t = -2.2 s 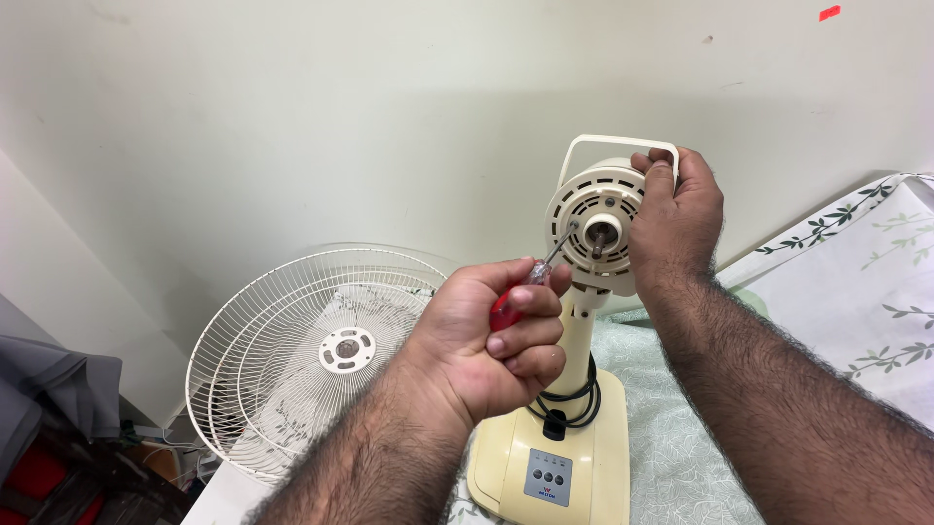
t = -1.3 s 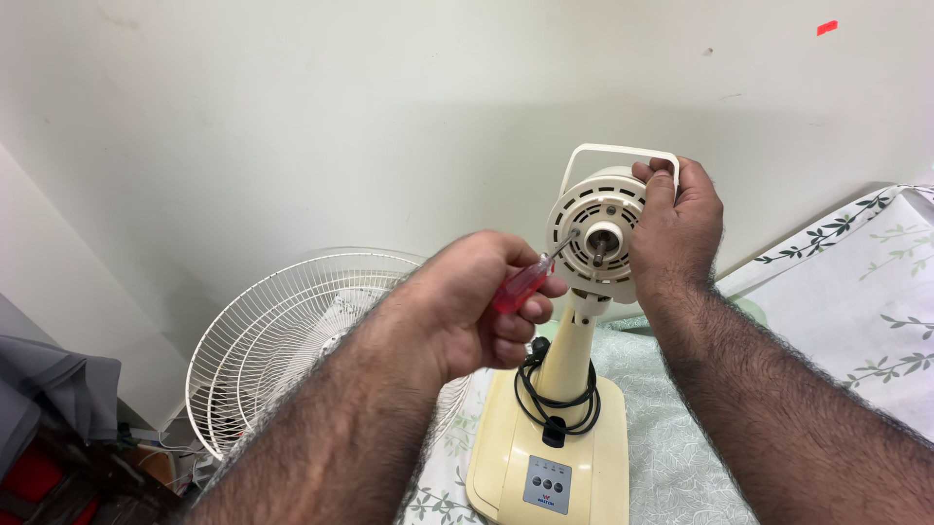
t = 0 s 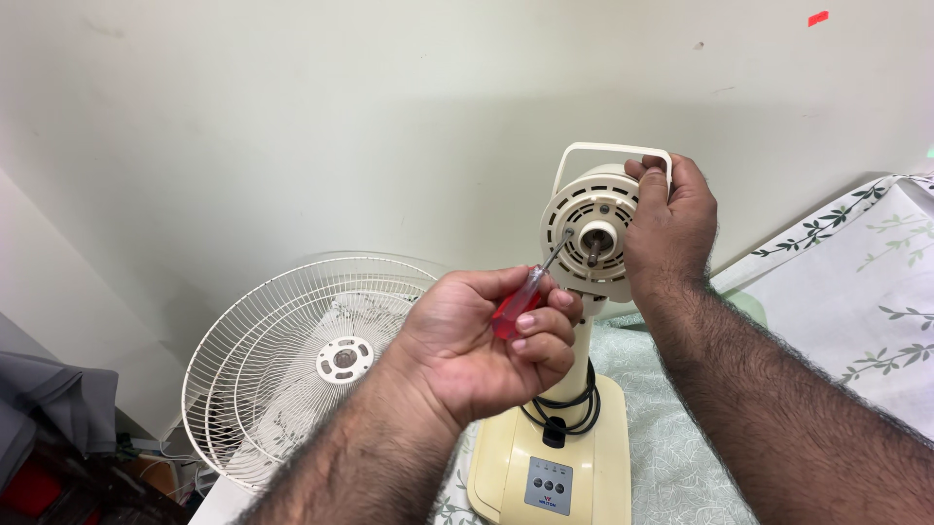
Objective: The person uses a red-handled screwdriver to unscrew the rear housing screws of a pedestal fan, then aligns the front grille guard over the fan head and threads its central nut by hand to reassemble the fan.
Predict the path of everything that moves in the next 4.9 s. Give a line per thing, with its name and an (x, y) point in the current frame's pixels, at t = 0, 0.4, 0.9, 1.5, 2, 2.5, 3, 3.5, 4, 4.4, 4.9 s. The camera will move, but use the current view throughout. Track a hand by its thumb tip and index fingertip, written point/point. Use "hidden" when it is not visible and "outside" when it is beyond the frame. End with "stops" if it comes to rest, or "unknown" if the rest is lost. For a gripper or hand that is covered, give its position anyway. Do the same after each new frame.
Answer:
red-handled screwdriver: (533, 283) (541, 284) (534, 272) (559, 274) (536, 277) (522, 284) (539, 284) (531, 279) (527, 287) (538, 279) (544, 273)
left hand: (528, 273)/(540, 287) (550, 308)/(547, 336) (523, 258)/(559, 288) (553, 263)/(562, 275) (536, 288)/(537, 330) (499, 280)/(537, 304) (539, 277)/(555, 282) (536, 280)/(540, 313) (515, 280)/(547, 311) (529, 266)/(562, 281) (550, 275)/(553, 323)

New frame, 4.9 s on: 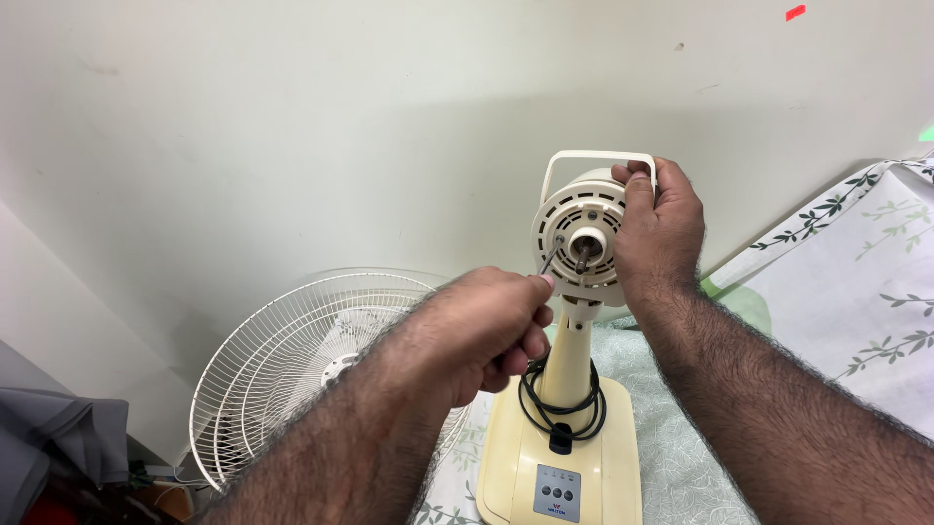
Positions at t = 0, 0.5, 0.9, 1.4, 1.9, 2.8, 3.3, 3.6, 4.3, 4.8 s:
red-handled screwdriver: (537, 281) (527, 288) (537, 295) (537, 278) (528, 300) (529, 294) (519, 282) (538, 290) (536, 274) (535, 269)
left hand: (543, 284)/(549, 331) (530, 263)/(558, 289) (534, 277)/(543, 295) (540, 273)/(536, 286) (532, 289)/(550, 322) (546, 277)/(548, 298) (523, 255)/(552, 284) (524, 273)/(551, 280) (529, 273)/(538, 286) (527, 271)/(537, 299)

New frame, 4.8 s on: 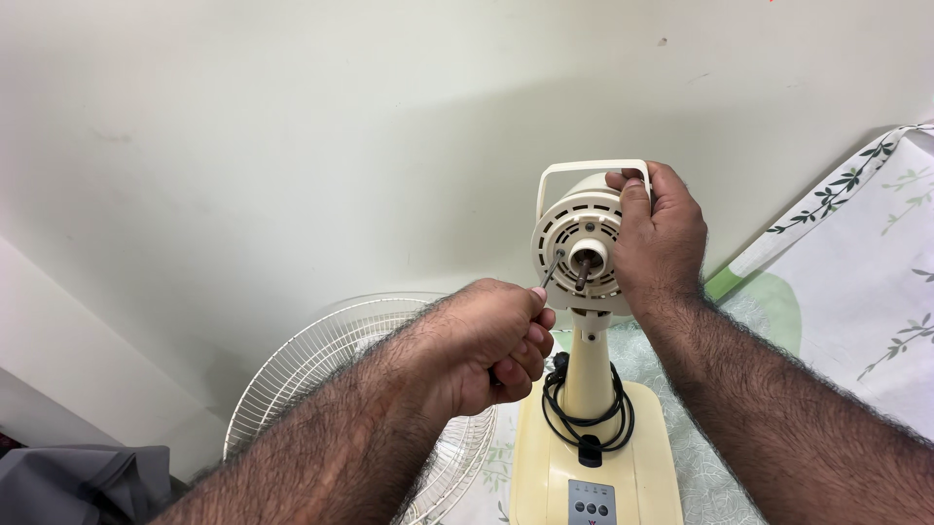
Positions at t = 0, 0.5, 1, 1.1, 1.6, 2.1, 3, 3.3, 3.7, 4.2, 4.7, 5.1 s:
red-handled screwdriver: (540, 293) (542, 294) (527, 360) (530, 376) (532, 333) (581, 313) (581, 300) (579, 303) (579, 303) (593, 296) (573, 255) (592, 283)
left hand: (533, 295)/(545, 324) (533, 296)/(546, 328) (523, 331)/(551, 356) (529, 352)/(556, 371) (532, 317)/(560, 325) (562, 284)/(514, 186) (566, 261)/(553, 186) (568, 260)/(556, 189) (564, 258)/(553, 194) (574, 259)/(568, 187) (576, 254)/(565, 185) (590, 256)/(568, 189)
right hand: (637, 182)/(619, 178) (633, 180)/(615, 181) (668, 243)/(682, 241) (660, 281)/(672, 282) (531, 320)/(548, 335) (568, 290)/(577, 285) (574, 281)/(582, 279) (566, 283)/(575, 284) (573, 278)/(575, 275) (591, 272)/(578, 283) (585, 252)/(561, 251) (580, 257)/(552, 270)

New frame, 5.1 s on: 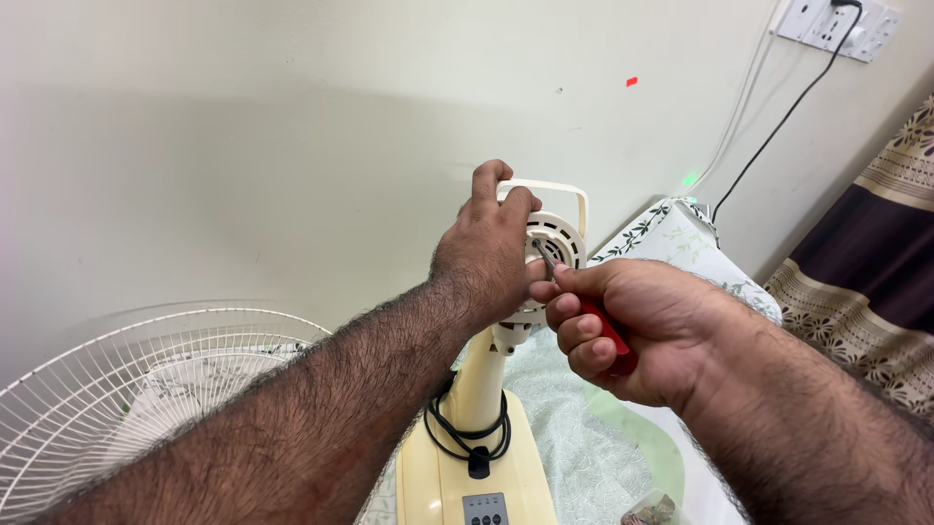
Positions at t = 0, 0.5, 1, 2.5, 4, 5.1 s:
red-handled screwdriver: (581, 302) (564, 275) (597, 302) (654, 349) (656, 342) (692, 427)
left hand: (541, 274)/(521, 206) (543, 275)/(525, 205) (541, 272)/(523, 203) (552, 270)/(529, 207) (553, 267)/(531, 205) (503, 281)/(498, 206)
right hand: (563, 275)/(541, 287) (561, 280)/(559, 277) (577, 273)/(574, 291) (594, 317)/(579, 327) (591, 305)/(596, 310) (632, 368)/(625, 380)

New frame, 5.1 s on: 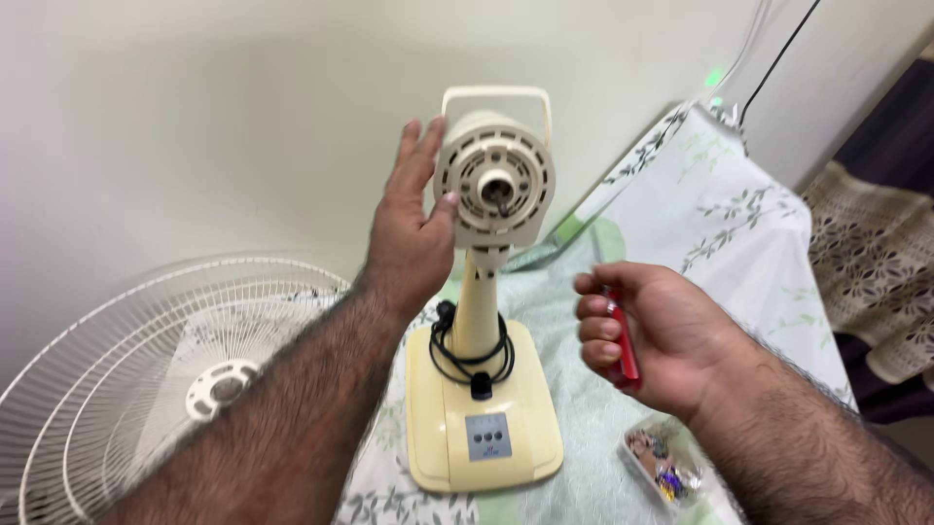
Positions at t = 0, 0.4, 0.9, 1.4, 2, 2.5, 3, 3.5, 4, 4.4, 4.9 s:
red-handled screwdriver: (614, 315) (623, 384) (582, 407) (573, 403) stops
white wire fan grille with slotted hub: (225, 389) (225, 389) (225, 389) (225, 389) (225, 389) (211, 388) (96, 320) (290, 212) (507, 189) (525, 196) (535, 172)
left hand: (453, 194)/(439, 114) (404, 371)/(383, 339) (311, 438)/(293, 421) (175, 478)/(158, 467) outside outside outside outside (198, 138)/(212, 121) (254, 122)/(268, 114) (221, 74)/(241, 69)
right hand: (596, 274)/(588, 286) (616, 382)/(612, 380) (576, 420)/(585, 409) (563, 388)/(575, 387) (372, 355)/(387, 377) (372, 404)/(372, 400) (360, 285)/(385, 251) (588, 235)/(562, 218) (683, 302)/(667, 288) (650, 307)/(631, 302) (650, 303)/(629, 301)

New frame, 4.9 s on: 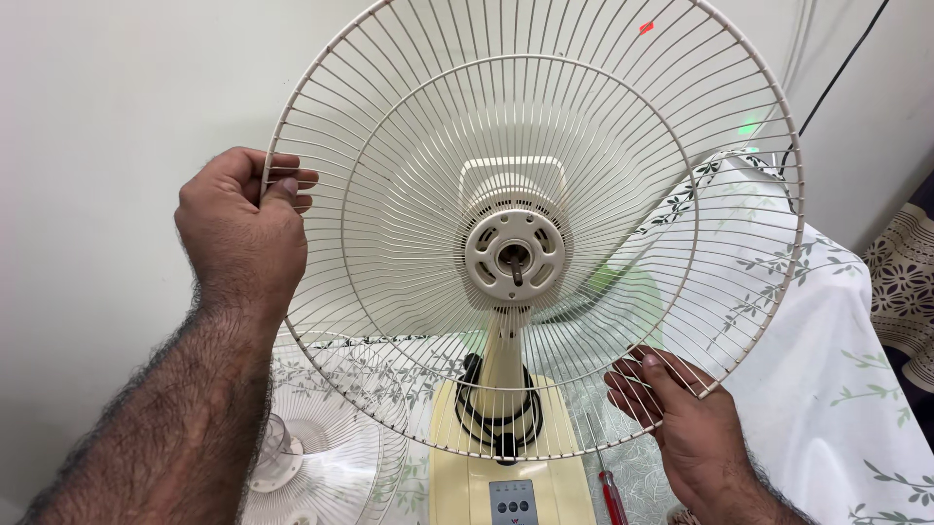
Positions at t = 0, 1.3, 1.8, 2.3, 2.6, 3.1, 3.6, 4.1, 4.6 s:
white wire fan grille with slotted hub: (514, 255) (506, 250) (518, 238) (557, 236) stops
white plastic ring nut: outside outside outside outside outside (412, 506) (391, 439) (442, 361) (497, 298)
left hand: (280, 180)/(295, 175) (287, 192)/(302, 182) (309, 254)/(303, 250) (259, 427)/(264, 412) (291, 520)/(296, 498) (378, 515)/(374, 498) (377, 432)/(367, 440) (412, 369)/(425, 344) (476, 292)/(501, 278)
right hand: (653, 361)/(635, 357) (650, 343)/(631, 345) (621, 379)/(613, 395) (526, 460)/(525, 476) (456, 488)/(457, 488) (419, 512)/(421, 490) (399, 469)/(379, 440) (439, 387)/(452, 356) (521, 313)/(514, 306)

